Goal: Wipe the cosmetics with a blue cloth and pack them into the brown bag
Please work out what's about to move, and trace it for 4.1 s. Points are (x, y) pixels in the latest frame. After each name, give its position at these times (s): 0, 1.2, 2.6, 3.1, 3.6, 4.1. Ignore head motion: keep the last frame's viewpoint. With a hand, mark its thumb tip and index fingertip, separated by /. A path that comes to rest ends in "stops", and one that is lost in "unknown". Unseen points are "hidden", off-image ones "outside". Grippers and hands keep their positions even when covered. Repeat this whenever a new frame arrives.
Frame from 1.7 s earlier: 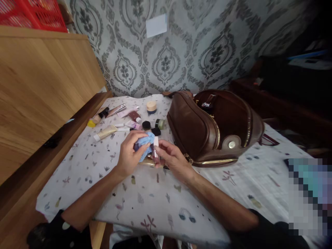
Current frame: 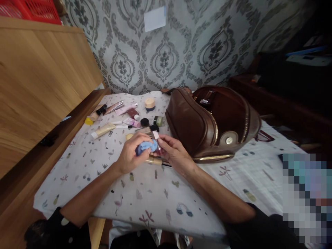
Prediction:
blue cloth: (147, 147) (148, 148) (139, 140) (144, 145) (137, 142) (140, 142)
left hand: (150, 147)/(153, 144) (151, 149)/(155, 146) (142, 136)/(143, 133) (147, 145)/(149, 142) (142, 139)/(143, 140) (144, 141)/(146, 139)
right hand: (157, 139)/(153, 140) (157, 139)/(155, 137) (153, 144)/(151, 146) (155, 141)/(153, 139) (151, 151)/(147, 144) (157, 139)/(159, 138)

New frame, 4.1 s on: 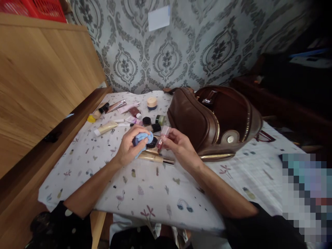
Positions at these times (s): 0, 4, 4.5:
right hand: (160, 136)/(162, 136) (217, 107)/(214, 111) (218, 108)/(215, 113)

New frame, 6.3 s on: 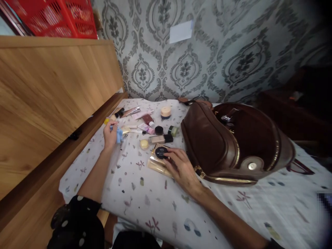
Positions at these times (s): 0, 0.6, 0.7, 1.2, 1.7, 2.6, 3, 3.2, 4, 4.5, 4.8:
blue cloth: (118, 134) (121, 142) (120, 142) hidden hidden (165, 160) (140, 133) (141, 133) (145, 132) (147, 131) (150, 130)
left hand: (116, 125)/(117, 124) (120, 129)/(122, 127) (118, 128)/(121, 127) (116, 116)/(114, 114) (117, 123)/(117, 120) (167, 170)/(176, 159) (137, 133)/(144, 128) (136, 133)/(142, 131) (147, 131)/(151, 127) (147, 131)/(151, 127) (154, 131)/(154, 126)
right hand: (166, 160)/(163, 156) (166, 166)/(163, 159) (166, 166)/(164, 160) (172, 160)/(166, 158) (176, 157)/(168, 157) (169, 170)/(168, 170) (167, 168)/(170, 171) (167, 169)/(170, 171) (167, 169)/(169, 169) (168, 167)/(170, 168) (172, 164)/(170, 157)

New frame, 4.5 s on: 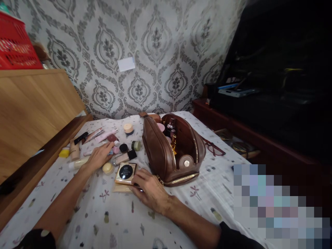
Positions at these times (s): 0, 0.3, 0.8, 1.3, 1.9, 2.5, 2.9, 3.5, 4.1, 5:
blue cloth: (110, 152) (108, 152) (115, 179) (124, 180) (104, 176) (112, 173) (111, 174) (113, 181) (119, 178) (118, 192)
pink and white tube with pink cap: (114, 149) (113, 148) (129, 178) (132, 176) (122, 179) (127, 170) (127, 171) (133, 174) (137, 182) (133, 188)
left hand: (111, 153)/(114, 148) (113, 152)/(113, 147) (124, 168)/(124, 163) (126, 173)/(128, 165) (107, 157)/(108, 164) (116, 164)/(116, 158) (114, 161)/(115, 161) (116, 165)/(117, 171) (117, 166)/(119, 166) (122, 175)/(127, 176)
right hand: (130, 187)/(132, 187) (130, 184)/(128, 176) (133, 173)/(131, 171) (132, 172)/(132, 173) (126, 184)/(127, 174) (131, 179)/(132, 170) (130, 179)/(130, 170) (139, 180)/(135, 169) (139, 187)/(138, 178) (133, 195)/(132, 184)

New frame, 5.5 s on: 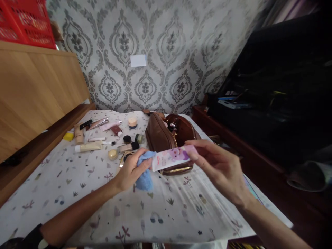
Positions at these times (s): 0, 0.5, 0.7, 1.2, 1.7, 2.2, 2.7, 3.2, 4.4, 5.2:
blue cloth: (146, 172) (179, 182) (177, 182) (176, 183) (184, 140) (166, 150) (169, 141) (146, 159) (140, 170) (117, 151)
pink and white tube with pink cap: (174, 157) (203, 132) (192, 134) (183, 135) (187, 135) (191, 136) (195, 136) (195, 140) (172, 133) (174, 136)
left hand: (152, 158)/(152, 161) (190, 172)/(187, 153) (188, 173)/(189, 160) (184, 176)/(186, 163) (185, 136)/(185, 139) (179, 146)/(172, 145) (175, 134)/(178, 136) (148, 151)/(153, 152) (143, 162)/(148, 163) (122, 142)/(120, 145)
right hand: (188, 151)/(185, 145) (210, 128)/(207, 123) (195, 130)/(189, 128) (182, 134)/(180, 135) (186, 133)/(182, 134) (187, 134)/(185, 136) (196, 132)/(199, 136) (194, 133)/(198, 144) (172, 133)/(169, 134) (180, 147)/(179, 155)

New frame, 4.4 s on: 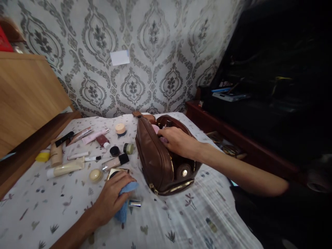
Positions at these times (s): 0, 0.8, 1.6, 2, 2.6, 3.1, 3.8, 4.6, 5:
blue cloth: (125, 199) (93, 176) (114, 183) (114, 183) (108, 176) (106, 183) (108, 187) (100, 187) (110, 186)
gold and black square compact: (117, 174) (117, 174) (121, 179) (122, 184) (116, 182) (117, 184) (117, 184) (113, 187) (121, 188)
left hand: (129, 186)/(135, 186) (99, 163)/(98, 167) (116, 179)/(121, 170) (116, 174)/(119, 172) (111, 164)/(110, 167) (103, 170)/(112, 162) (110, 170)/(112, 173) (102, 165)/(100, 178) (111, 185)/(117, 171)
right hand: (163, 140)/(159, 142) (170, 173)/(171, 181) (116, 190)/(120, 169) (116, 198)/(116, 170) (116, 194)/(118, 167) (116, 192)/(113, 174) (117, 187)/(119, 171) (114, 193)/(118, 171) (121, 193)/(118, 186)

